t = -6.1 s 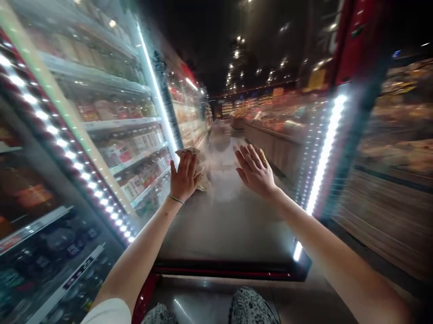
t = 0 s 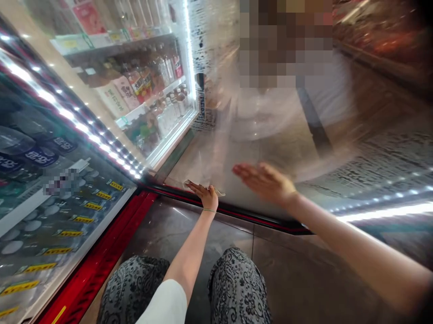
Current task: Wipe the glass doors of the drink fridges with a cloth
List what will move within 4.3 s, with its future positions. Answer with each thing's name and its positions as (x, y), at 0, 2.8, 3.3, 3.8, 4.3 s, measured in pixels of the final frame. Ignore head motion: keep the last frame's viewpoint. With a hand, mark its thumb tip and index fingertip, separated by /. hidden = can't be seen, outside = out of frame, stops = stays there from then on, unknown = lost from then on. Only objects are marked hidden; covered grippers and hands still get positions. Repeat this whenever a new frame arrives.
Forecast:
crumpled beige cloth: (202, 189) (355, 202) (302, 219) (250, 191) (198, 163)
left hand: (210, 184)/(192, 182) (325, 218)/(348, 213) (299, 230)/(302, 226) unknown
right hand: (249, 182)/(235, 174) (317, 234)/(319, 215) (309, 250)/(309, 230) (290, 235)/(285, 219) (258, 206)/(254, 192)

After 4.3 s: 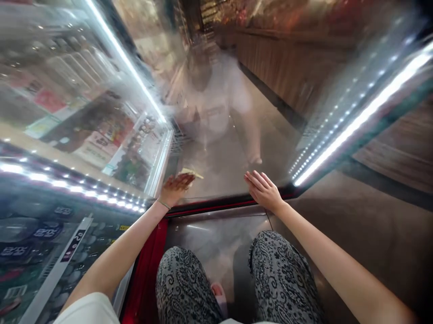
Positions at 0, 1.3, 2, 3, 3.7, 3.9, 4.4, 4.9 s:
crumpled beige cloth: (187, 176) (186, 124) (184, 102) (289, 57) (300, 84) (261, 148) (286, 153) (281, 184)
left hand: (187, 186)/(193, 178) (179, 114)/(182, 111) (162, 110)/(163, 108) (197, 169)/(194, 152) (210, 178)/(203, 163) (219, 188)/(218, 173) (224, 189)/(221, 176) (223, 189)/(221, 175)
right hand: (250, 188)/(241, 178) (206, 155)/(200, 145) (188, 131)/(175, 106) (245, 116)/(241, 92) (258, 130)/(260, 112) (245, 162)/(242, 155) (266, 165)/(268, 156) (272, 190)/(278, 180)

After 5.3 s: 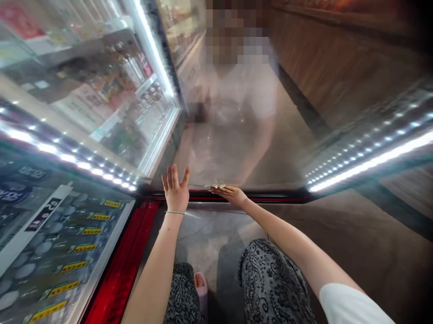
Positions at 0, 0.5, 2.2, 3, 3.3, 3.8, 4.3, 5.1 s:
crumpled beige cloth: (216, 188) hidden (151, 190) (140, 192) (55, 88) (149, 163) hidden hidden
left hand: (184, 183)/(190, 168) (168, 185)/(171, 167) (147, 193)/(139, 180) (136, 202)/(124, 191) (125, 177)/(106, 161) (107, 151)/(76, 124) (84, 107)/outside unknown
right hand: (225, 196)/(211, 194) (179, 194)/(174, 192) (159, 188)/(146, 188) (132, 194)/(134, 192) (108, 120)/(59, 108) (172, 162)/(151, 167) unknown

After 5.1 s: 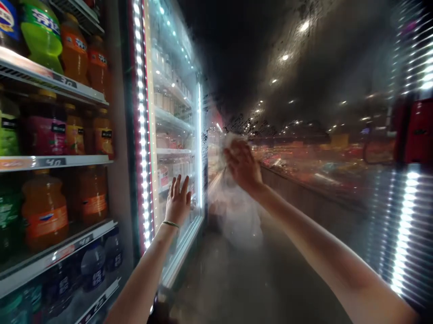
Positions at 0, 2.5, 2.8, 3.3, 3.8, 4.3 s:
red-framed glass Coca-Cola fridge door: (264, 148) (413, 194) hidden hidden hidden outside

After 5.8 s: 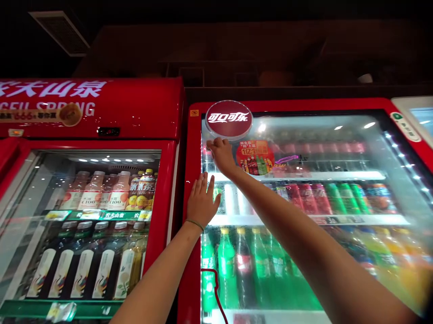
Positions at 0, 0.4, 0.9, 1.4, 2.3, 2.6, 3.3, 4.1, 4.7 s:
crumpled beige cloth: (212, 144) (206, 146) (221, 156) (245, 160) (280, 155) (307, 151) (274, 146) (317, 153) (389, 161)
left hand: (219, 193)/(215, 176) (219, 193)/(215, 176) (219, 193)/(214, 177) (219, 193)/(214, 177) (263, 177)/(259, 165) (269, 178)/(264, 164) (267, 177)/(262, 164) (290, 179)/(277, 164) (297, 184)/(289, 169)
right hand: (209, 152)/(204, 148) (209, 151)/(204, 149) (224, 160)/(217, 155) (246, 165)/(239, 157) (284, 162)/(274, 152) (301, 159)/(293, 147) (274, 154)/(263, 145) (316, 160)/(306, 150) (378, 166)/(373, 154)

